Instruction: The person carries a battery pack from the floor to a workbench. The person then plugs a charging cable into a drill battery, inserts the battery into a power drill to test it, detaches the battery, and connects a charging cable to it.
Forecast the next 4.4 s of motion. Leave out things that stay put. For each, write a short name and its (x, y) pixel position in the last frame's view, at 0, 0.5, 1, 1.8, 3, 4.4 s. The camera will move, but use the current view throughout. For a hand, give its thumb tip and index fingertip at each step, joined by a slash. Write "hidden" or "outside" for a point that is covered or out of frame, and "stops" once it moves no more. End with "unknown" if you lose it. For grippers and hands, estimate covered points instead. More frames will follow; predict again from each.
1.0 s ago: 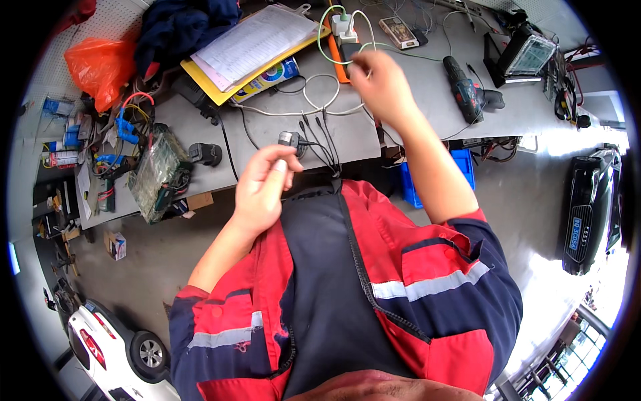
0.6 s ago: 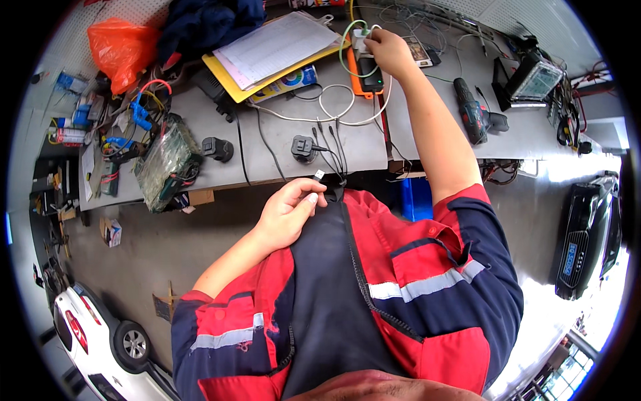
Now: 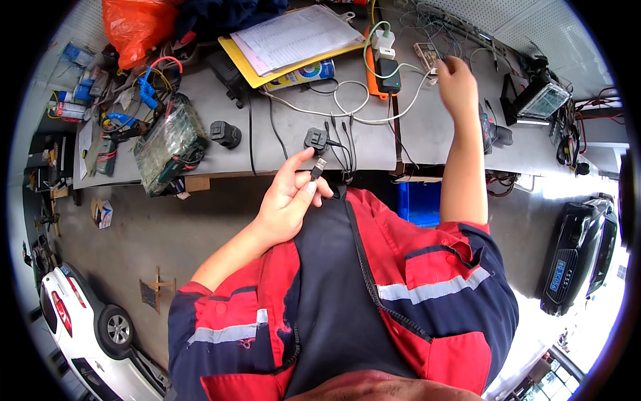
black multi-head USB charging cable: (349, 170) (345, 135) (356, 165) (354, 166) (350, 165) (323, 127)
left hand: (311, 187)/(311, 150) (319, 186)/(306, 137) (337, 220)/(347, 182) (336, 212)/(340, 182) (320, 149)/(304, 120) (308, 145)/(305, 113)
right hand: (436, 64)/(443, 63) (341, 181)/(326, 165) (394, 43)/(395, 38) (386, 48)/(386, 45) (351, 152)/(355, 145) (318, 145)/(329, 146)

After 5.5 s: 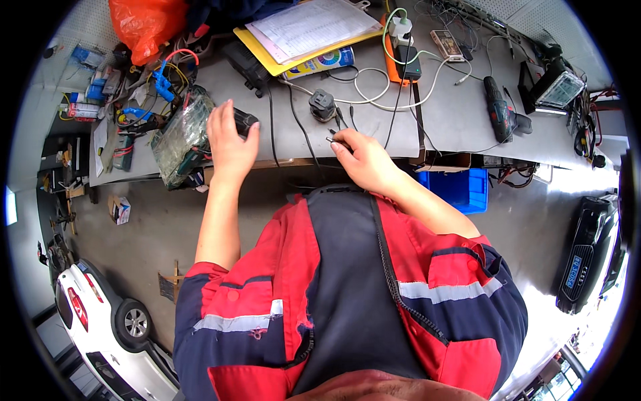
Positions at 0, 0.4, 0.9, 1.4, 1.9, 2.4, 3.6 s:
black multi-head USB charging cable: (343, 130) (338, 129) (336, 138) (339, 134) (345, 123) (366, 139) (385, 125)
black drill battery: (244, 122) (247, 124) (269, 142) (295, 161) (311, 151) (347, 143) (365, 109)
left hand: (253, 124)/(230, 101) (254, 127)/(236, 108) (283, 137)/(263, 121) (263, 134)/(308, 128) (323, 163)/(313, 124) (358, 154)/(351, 126) (367, 117)/(363, 92)
right hand: (335, 146)/(337, 142) (325, 148)/(326, 141) (326, 145)/(325, 138) (333, 150)/(325, 142) (334, 155)/(334, 144) (366, 144)/(364, 123) (378, 160)/(382, 144)

